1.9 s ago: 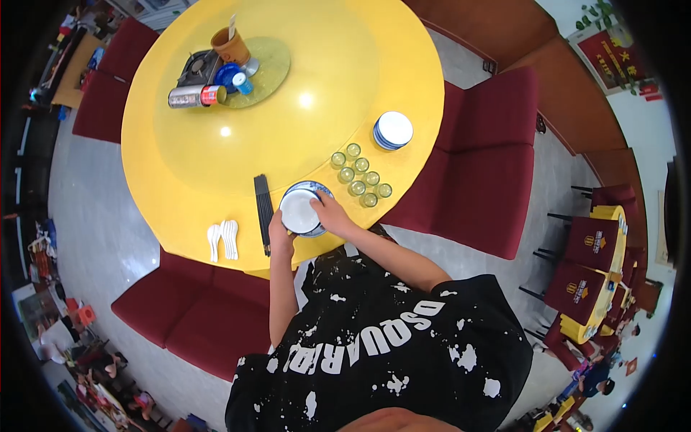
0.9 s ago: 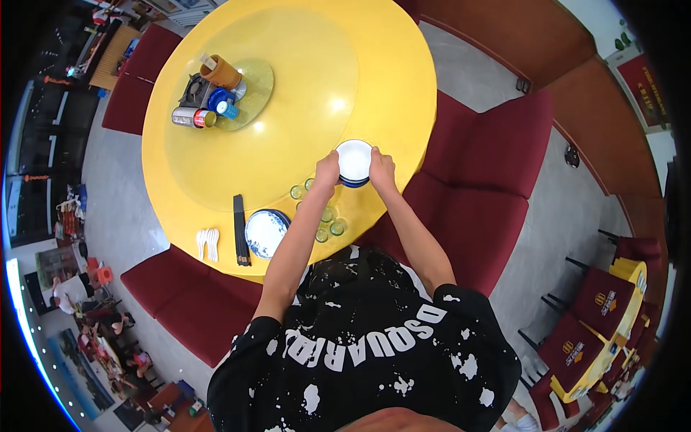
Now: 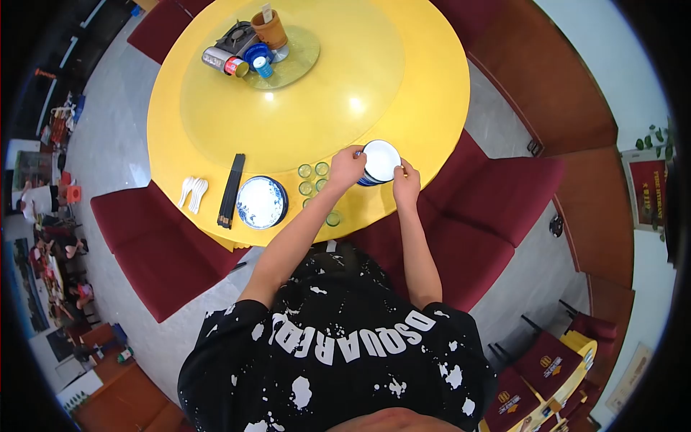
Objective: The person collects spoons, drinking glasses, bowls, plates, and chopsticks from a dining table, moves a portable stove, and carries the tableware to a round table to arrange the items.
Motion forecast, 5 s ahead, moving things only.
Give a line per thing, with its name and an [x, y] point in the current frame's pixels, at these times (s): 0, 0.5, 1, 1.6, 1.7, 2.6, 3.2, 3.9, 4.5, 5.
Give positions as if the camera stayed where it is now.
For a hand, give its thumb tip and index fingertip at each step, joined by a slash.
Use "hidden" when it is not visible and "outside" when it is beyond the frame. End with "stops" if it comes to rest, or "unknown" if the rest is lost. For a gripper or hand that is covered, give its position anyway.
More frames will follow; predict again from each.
blue-and-white bowl: [380, 161] [344, 142] [252, 154] [251, 198] [251, 198] [250, 150] [264, 137] stops
blue-and-white plate: [260, 202] [260, 202] [260, 202] [260, 202] [257, 201] [254, 151] [266, 139] stops
small drinking glass: [304, 171] [304, 171] [304, 171] [304, 171] [304, 171] [304, 171] [305, 171] [305, 170] [254, 135] [254, 134]
left hand: [363, 154]/[362, 151] [319, 142]/[320, 135] [235, 160]/[237, 155] [233, 200]/[231, 195] [233, 200]/[231, 194] [234, 146]/[234, 151] [250, 132]/[248, 134] [299, 178]/[300, 160] [254, 136]/[249, 124] [242, 141]/[235, 126]
right hand: [398, 167]/[399, 161] [367, 149]/[366, 137] [269, 155]/[270, 147] [266, 196]/[273, 187] [267, 195]/[275, 187] [261, 141]/[274, 139] [275, 126]/[287, 123] [311, 171]/[319, 157] [298, 162]/[308, 149] [268, 173]/[274, 163]

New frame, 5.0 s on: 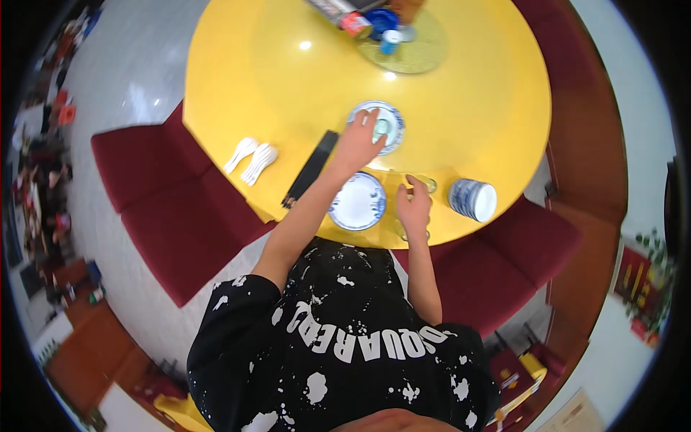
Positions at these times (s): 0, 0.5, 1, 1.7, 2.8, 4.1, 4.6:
white ceramic spoon: [260, 163] [261, 161] [359, 158] [386, 135] [389, 157] stops
pair of black chopsticks: hidden hidden hidden [309, 174] [307, 177] [360, 125] [363, 128]
left hand: [378, 137]/[372, 114] [251, 171]/[246, 166] [342, 176]/[346, 186] [294, 190]/[288, 183] [301, 193]/[293, 195] [347, 136]/[347, 143] [349, 140]/[347, 148]
right hand: [400, 187]/[407, 177] [319, 192]/[319, 181] [348, 169]/[341, 166] [382, 145]/[398, 132] [353, 198]/[358, 185] [358, 213]/[357, 206] [376, 220]/[373, 213]

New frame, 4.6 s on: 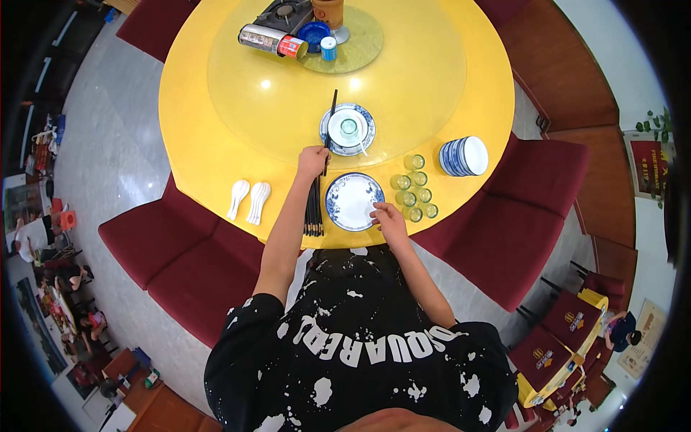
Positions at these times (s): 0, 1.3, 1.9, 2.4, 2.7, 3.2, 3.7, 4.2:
blue-and-white plate: [354, 201] [354, 201] [354, 201] [354, 201] [354, 201] [351, 200] [338, 136] [348, 132]
left hand: [326, 149]/[328, 157] [298, 159]/[301, 158] [322, 204]/[317, 199] [300, 182]/[298, 160] [311, 184]/[314, 169] [323, 189]/[322, 185] [310, 130]/[310, 132] [323, 130]/[321, 128]
right hand: [377, 211]/[373, 207] [386, 207]/[384, 202] [377, 207]/[383, 200] [379, 214]/[384, 202] [378, 217]/[384, 204] [372, 215]/[379, 203] [363, 142]/[365, 131] [375, 136]/[378, 126]

